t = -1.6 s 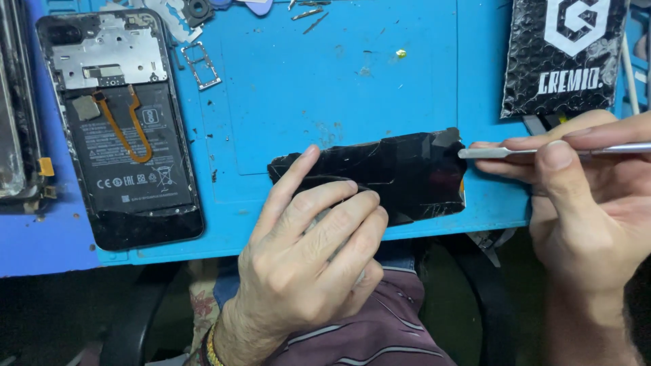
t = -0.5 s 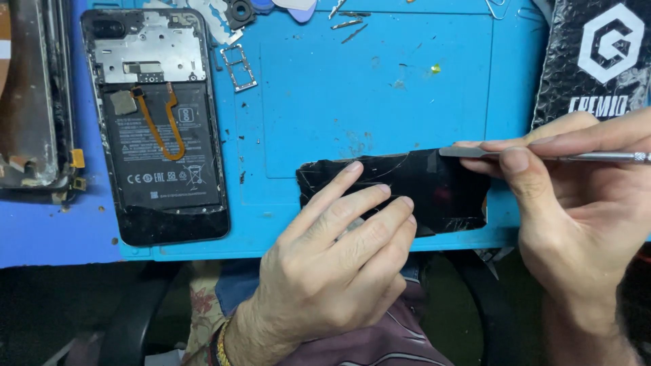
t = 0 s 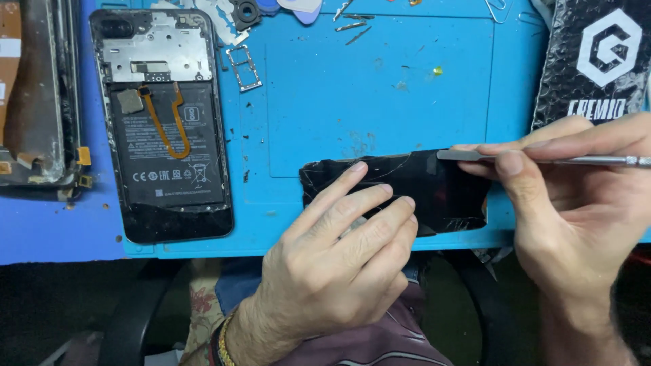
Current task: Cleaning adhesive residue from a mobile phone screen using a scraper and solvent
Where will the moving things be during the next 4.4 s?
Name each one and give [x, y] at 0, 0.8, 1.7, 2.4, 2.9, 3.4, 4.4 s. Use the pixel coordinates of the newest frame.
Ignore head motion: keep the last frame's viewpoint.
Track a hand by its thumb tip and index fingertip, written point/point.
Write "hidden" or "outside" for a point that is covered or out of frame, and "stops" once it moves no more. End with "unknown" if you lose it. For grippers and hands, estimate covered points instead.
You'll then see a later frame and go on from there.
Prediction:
metal scraper tool: [572, 160] [580, 163] [500, 170] [519, 168] [508, 175] [508, 177] [430, 193]
left hand: [390, 247]/[414, 226] [391, 254]/[412, 228] [380, 261]/[381, 263] [383, 259]/[375, 267] [381, 264]/[378, 264] [384, 262]/[381, 262] [325, 288]/[349, 271]
right hand: [502, 141]/[491, 152] [504, 144]/[503, 157] [430, 155]/[468, 162] [457, 145]/[476, 168] [437, 151]/[481, 161] [443, 153]/[486, 163] [371, 173]/[412, 182]

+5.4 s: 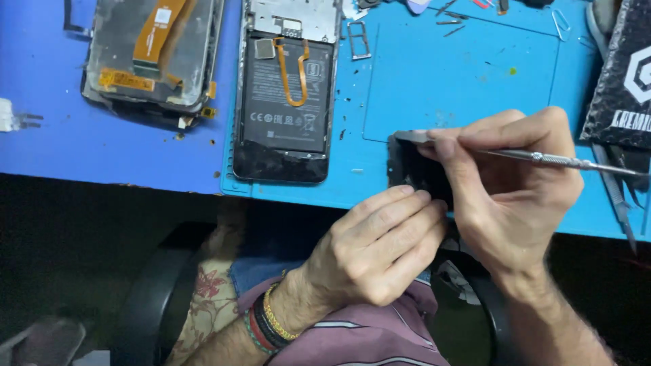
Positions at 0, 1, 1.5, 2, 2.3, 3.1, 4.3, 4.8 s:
metal scraper tool: [524, 156] [650, 237] [641, 219] [645, 215] outside [645, 209] stops
left hand: [433, 237]/[445, 222] [504, 217]/[541, 192] [536, 223]/[532, 194] [528, 220]/[531, 195] [528, 223]/[530, 195] [525, 219]/[531, 195] [539, 221]/[532, 197] [549, 221]/[536, 194]
right hand: [452, 133]/[490, 144] [573, 195]/[605, 194] [560, 176]/[603, 187] [572, 171]/[612, 189] [582, 172]/[635, 191] [577, 166]/[626, 185] [584, 166]/[624, 185] [594, 168]/[636, 187]

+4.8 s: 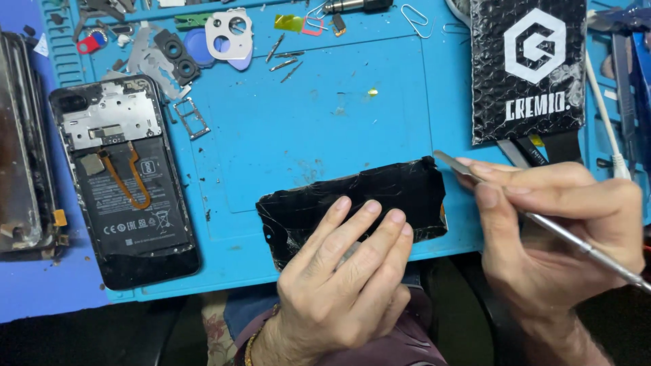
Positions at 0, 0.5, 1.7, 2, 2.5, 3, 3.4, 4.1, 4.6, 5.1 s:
metal scraper tool: [544, 222] [573, 186] [515, 210] [483, 224] [469, 233] [481, 218] [467, 229] [443, 234] [449, 236] [418, 262]
left hand: [397, 283]/[411, 232] [403, 312]/[404, 296] [333, 301]/[359, 274] [334, 303]/[356, 274] [326, 302]/[349, 282] [329, 311]/[350, 285] [260, 350]/[275, 296] [279, 306]/[290, 276] [280, 303]/[293, 276] [278, 312]/[292, 289]
right hand: [482, 180]/[527, 198] [507, 161]/[572, 167] [453, 198]/[507, 205] [412, 223]/[468, 219] [408, 219]/[461, 226] [427, 199]/[471, 213] [411, 212]/[459, 226] [393, 213]/[423, 232] [400, 216]/[422, 236] [367, 238]/[411, 255]

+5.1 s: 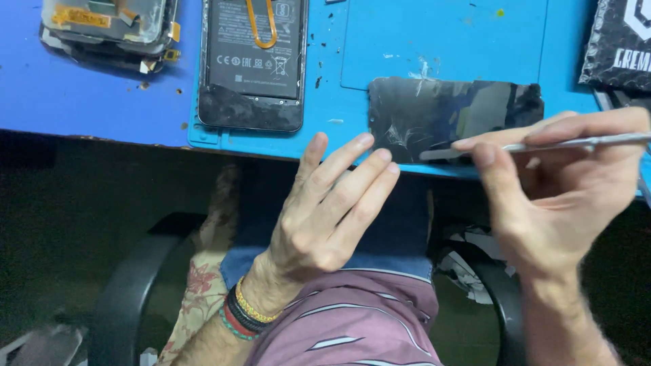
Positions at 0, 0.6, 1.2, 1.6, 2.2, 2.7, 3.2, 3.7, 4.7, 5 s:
metal scraper tool: [549, 145] [540, 131] [537, 141] [520, 143] [516, 123] [524, 100] [611, 96] [618, 99] [583, 138] [583, 138]
dirty beige rag: hidden hidden hidden hidden hidden hidden hidden [349, 259] [398, 245] outside
left hand: [375, 189]/[395, 169] [367, 190]/[373, 200] [366, 190]/[369, 204] [366, 192]/[368, 206] [363, 189]/[370, 204] [365, 188]/[372, 203] [365, 191]/[368, 207] [370, 247]/[370, 222] [403, 262]/[386, 207] [429, 275]/[437, 235]
right hand: [484, 130]/[545, 136] [476, 114]/[475, 133] [480, 126]/[534, 139] [454, 129]/[511, 135] [448, 112]/[507, 114] [449, 91]/[516, 87] [579, 83]/[610, 86] [629, 118]/outside [407, 276]/[407, 195] outside

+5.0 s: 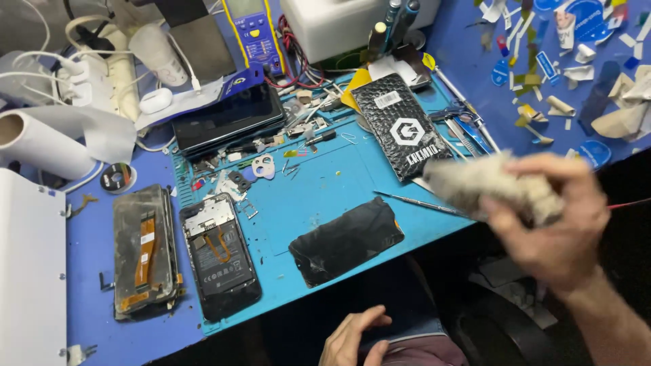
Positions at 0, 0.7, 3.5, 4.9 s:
dirty beige rag: [493, 188] [457, 130] stops
left hand: [387, 339]/[382, 306] [360, 336]/[369, 332] [243, 363]/outside outside
right hand: [492, 199]/[521, 168] [384, 65]/[393, 62] unknown

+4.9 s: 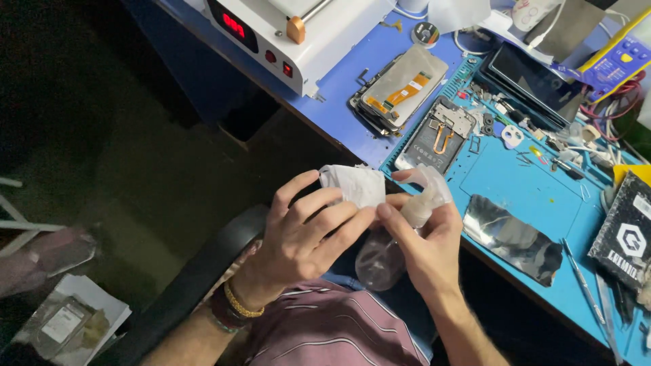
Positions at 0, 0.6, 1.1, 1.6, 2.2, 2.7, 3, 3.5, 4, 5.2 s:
white folded wipe: [354, 186] [350, 176] [336, 162] [336, 179] [331, 206] [359, 222] [381, 231] [561, 298] [594, 285] [562, 251]
clear plastic spray bottle: [397, 236] [419, 228] [368, 237] [439, 189] [481, 3] [494, 56] stops
left hand: [364, 215]/[371, 209] [344, 173]/[348, 186] [320, 168]/[330, 165] [322, 176]/[329, 175] [321, 198]/[326, 196] [348, 211]/[354, 207] [373, 218]/[374, 218] [500, 286]/[498, 274] [519, 264]/[560, 217] [512, 248]/[549, 206]
right hand: [381, 206]/[394, 180] [407, 194]/[402, 167] [369, 219]/[354, 220] [457, 147]/[451, 120] outside outside [504, 236]/[517, 205] [564, 297]/[569, 297] [598, 284]/[608, 285] [566, 268]/[549, 243]

